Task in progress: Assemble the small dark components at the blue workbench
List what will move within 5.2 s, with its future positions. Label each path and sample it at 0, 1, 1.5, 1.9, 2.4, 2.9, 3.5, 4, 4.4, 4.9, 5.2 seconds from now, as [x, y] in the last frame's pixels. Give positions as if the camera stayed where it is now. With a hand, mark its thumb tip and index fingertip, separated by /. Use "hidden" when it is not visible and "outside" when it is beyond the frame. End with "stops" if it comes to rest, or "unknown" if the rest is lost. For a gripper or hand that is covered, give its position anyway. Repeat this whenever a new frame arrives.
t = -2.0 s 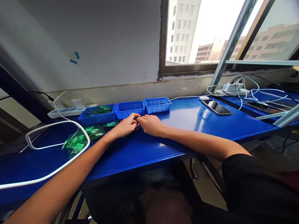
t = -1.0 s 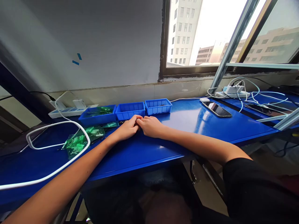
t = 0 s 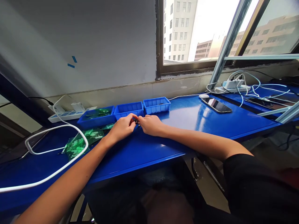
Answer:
left hand: [134, 122]/[137, 119] [137, 122]/[136, 123] [137, 122]/[136, 122] [137, 122]/[137, 123] [136, 122]/[136, 124] [135, 121]/[136, 123] [136, 122]/[136, 124] [136, 123]/[135, 127] [136, 122]/[134, 127] [136, 121]/[135, 123] [136, 121]/[136, 123]

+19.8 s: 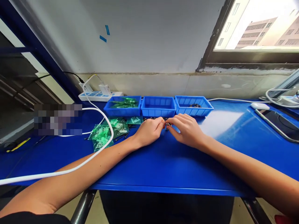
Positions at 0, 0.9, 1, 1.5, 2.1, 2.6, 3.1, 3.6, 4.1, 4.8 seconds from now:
small dark metal-tipped component: [167, 126] [175, 134] [175, 134] [175, 134] [175, 134] [169, 129] [164, 124] [165, 125] stops
left hand: [164, 121]/[163, 129] [168, 133]/[164, 131] [167, 134]/[164, 131] [165, 134]/[165, 131] [167, 135]/[166, 133] [172, 144]/[175, 147] [163, 126]/[167, 121] [166, 129]/[170, 121] [168, 131]/[166, 130] [166, 126]/[163, 130]
right hand: [168, 124]/[167, 123] [169, 125]/[166, 128] [171, 127]/[166, 129] [175, 133]/[171, 134] [171, 130]/[168, 129] [169, 130]/[166, 127] [168, 129]/[164, 127] [169, 129]/[165, 129] [169, 127]/[168, 128] [169, 126]/[165, 125]

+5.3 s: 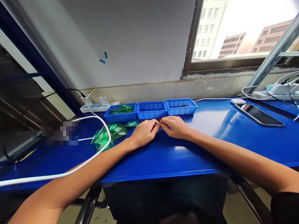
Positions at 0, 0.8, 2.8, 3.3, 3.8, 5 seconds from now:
right hand: [160, 125]/[160, 128] [161, 123]/[158, 123] [161, 128]/[159, 130] [165, 129]/[158, 130] [161, 128]/[154, 127] [161, 125]/[154, 119]

